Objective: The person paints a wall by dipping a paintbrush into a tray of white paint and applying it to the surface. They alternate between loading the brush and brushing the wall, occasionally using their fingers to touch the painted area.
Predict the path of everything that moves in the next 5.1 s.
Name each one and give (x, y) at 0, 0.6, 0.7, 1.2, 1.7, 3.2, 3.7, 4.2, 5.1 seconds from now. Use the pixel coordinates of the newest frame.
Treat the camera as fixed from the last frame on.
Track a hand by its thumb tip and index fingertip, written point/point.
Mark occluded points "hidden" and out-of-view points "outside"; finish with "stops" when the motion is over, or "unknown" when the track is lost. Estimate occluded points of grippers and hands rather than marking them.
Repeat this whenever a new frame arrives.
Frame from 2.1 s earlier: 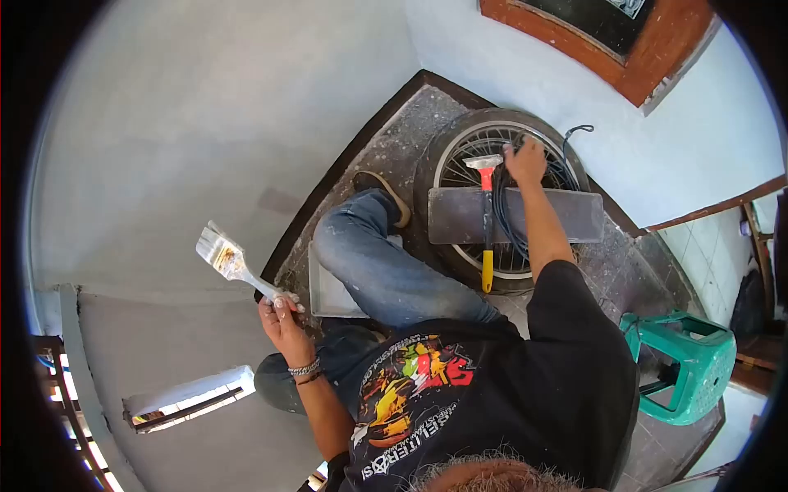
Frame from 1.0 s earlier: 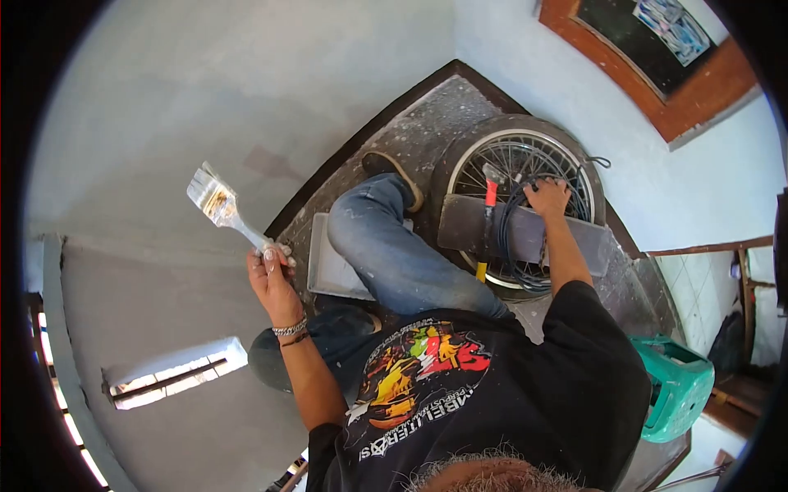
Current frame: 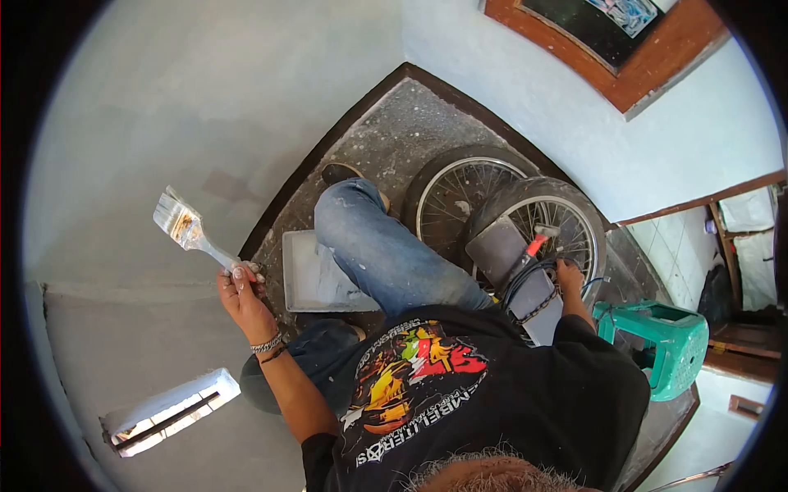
white paintbrush: (191, 234) (215, 225) (210, 221) (291, 151) (525, 145) (511, 115) (546, 149) (524, 127) (388, 65)
spoked wheel with tire: (537, 252) (532, 232) stops
flat gray rectangular board: (520, 278) (500, 237) stops
scraper with red and yellow handle: (522, 262) (507, 234) stops
coiled black cable: (536, 290) hidden hidden hidden (519, 270) stops
left hand: (238, 266)/(242, 265) (259, 273)/(265, 271) (256, 269)/(260, 264) (289, 286)/(290, 272) (231, 313)/(226, 310) (179, 332)/(173, 326) (188, 339)/(182, 334) (191, 342)/(185, 336) (189, 297)/(183, 290)
right hand: (560, 260)/(564, 261) (486, 154)/(479, 150) (356, 164)/(346, 156) (309, 187)/(302, 193) (521, 148)/(517, 148) (506, 121)/(504, 123) (544, 156)/(546, 162) (514, 125)/(514, 128) (405, 88)/(400, 90)

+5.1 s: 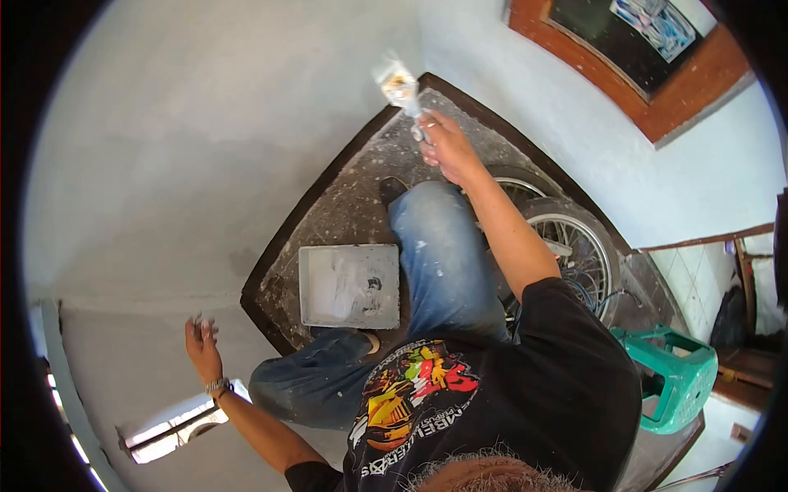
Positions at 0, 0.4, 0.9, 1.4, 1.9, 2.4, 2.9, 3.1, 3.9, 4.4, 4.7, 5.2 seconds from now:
white paintbrush: (403, 93) (312, 233) (487, 92) (555, 135) (487, 115) (334, 271) (352, 303) (321, 287) (562, 138) (568, 118) (565, 119) (562, 127)
left hand: (206, 322)/(200, 314) (204, 286)/(199, 274) (216, 316)/(212, 307) (226, 310)/(223, 306) (223, 310)/(218, 305) (214, 306)/(210, 300) (210, 316)/(204, 310) (209, 314)/(205, 309) (225, 320)/(223, 314) (229, 308)/(227, 304) (227, 312)/(225, 309) (225, 315)/(223, 310)
right hand: (421, 120)/(416, 121) (331, 245)/(338, 237) (496, 120)/(489, 124) (554, 144)/(558, 152) (500, 129)/(494, 137) (348, 270)/(351, 265) (356, 295)/(355, 291) (337, 275)/(341, 280) (573, 164)/(575, 149) (579, 143)/(579, 131) (578, 142)/(577, 133) (574, 146)/(572, 138)

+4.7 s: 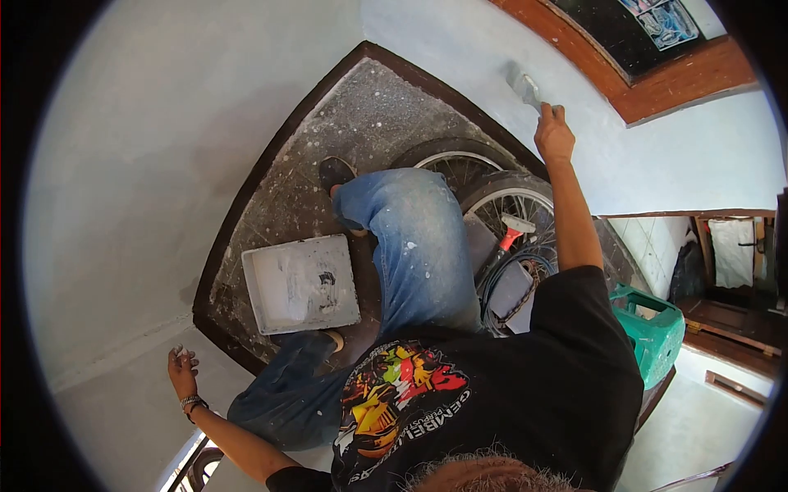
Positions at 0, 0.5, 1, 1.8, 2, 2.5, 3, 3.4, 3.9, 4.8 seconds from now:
white paintbrush: (531, 92) (525, 100) (533, 102) (563, 113) (553, 112) (364, 104) (286, 292) (282, 283) (276, 286) (303, 278)
left hand: (184, 350)/(181, 344) (183, 353)/(180, 346) (183, 352)/(180, 346) (181, 352)/(177, 345) (182, 357)/(177, 349) (183, 369)/(176, 360) (184, 376)/(179, 368) (184, 381)/(174, 370) (186, 387)/(177, 376) (188, 374)/(180, 364)
right hand: (545, 118)/(544, 108) (539, 121)/(536, 112) (544, 127)/(544, 116) (570, 144)/(575, 131) (567, 140)/(569, 130) (400, 150)/(397, 126) (299, 285)/(301, 276) (296, 281)/(292, 273) (292, 289)/(287, 285) (314, 278)/(314, 264)

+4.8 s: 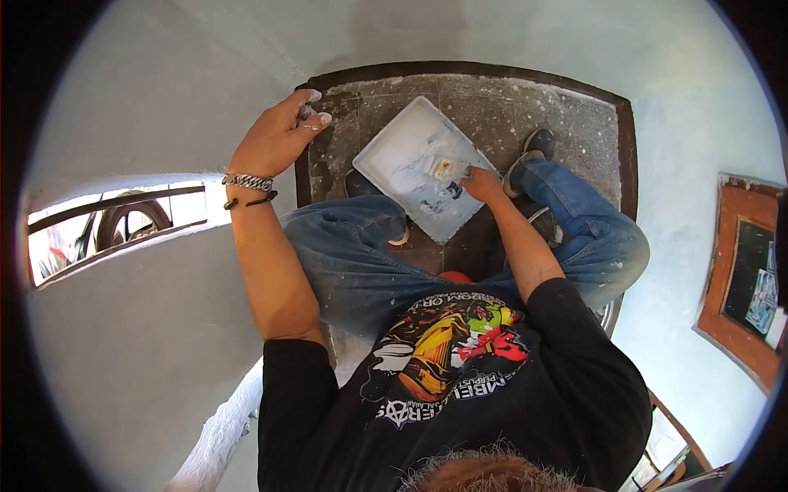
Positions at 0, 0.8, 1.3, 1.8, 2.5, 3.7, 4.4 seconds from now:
white paintbrush: (449, 171) (544, 86) (559, 91) (569, 90) (531, 76) (557, 88) (543, 85)
left hand: (324, 119)/(313, 99) (335, 114)/(321, 92) (346, 106)/(337, 83) (339, 108)/(330, 86) (335, 109)/(329, 87) (339, 106)/(331, 87) (333, 108)/(328, 87)
right hand: (460, 182)/(468, 173) (546, 98)/(549, 101) (553, 105)/(555, 107) (562, 101)/(568, 104) (528, 99)/(535, 98) (550, 102)/(556, 104) (535, 99)/(541, 101)

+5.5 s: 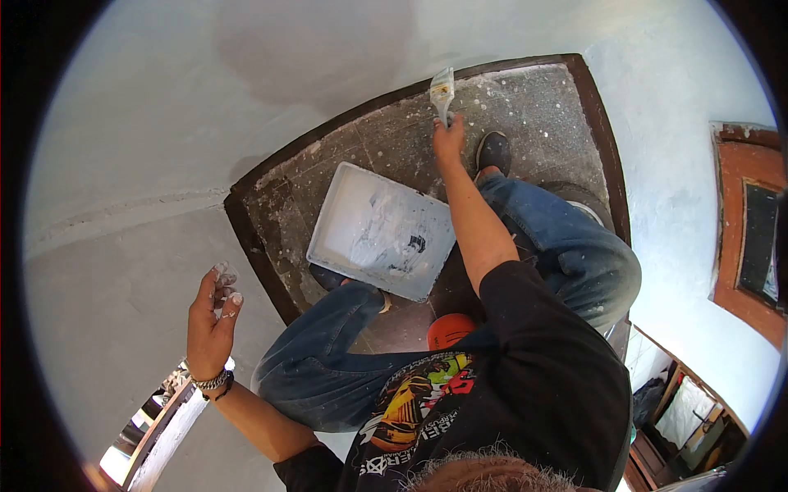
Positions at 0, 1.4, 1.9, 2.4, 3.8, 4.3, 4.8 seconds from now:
white paintbrush: (442, 96) (450, 75) (467, 87) (510, 88) (494, 84) (479, 86) (464, 89)
left hand: (234, 298)/(220, 268) (237, 296)/(222, 265) (236, 293)/(223, 263) (238, 284)/(226, 256) stops
right hand: (437, 120)/(445, 115) (445, 104)/(451, 99) (456, 110)/(462, 106) (500, 108)/(506, 107) (488, 104)/(495, 102) (474, 107)/(479, 104) (459, 112)/(464, 108)

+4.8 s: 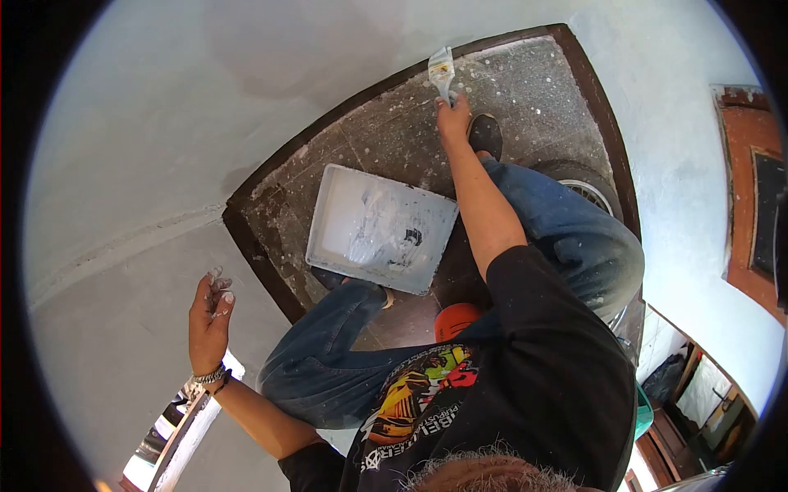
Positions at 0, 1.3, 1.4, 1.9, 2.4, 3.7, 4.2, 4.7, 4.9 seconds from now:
white paintbrush: (442, 75) (454, 85) (450, 73) (415, 73) (434, 84) (401, 98) outside (378, 53) (394, 76)
right hand: (439, 99)/(445, 94) (447, 102)/(450, 101) (447, 85)/(449, 84) (417, 92)/(421, 88) (438, 97)/(438, 97) (411, 108)/(413, 107) (393, 40)/(395, 31) (399, 98)/(405, 75) (427, 100)/(430, 81)

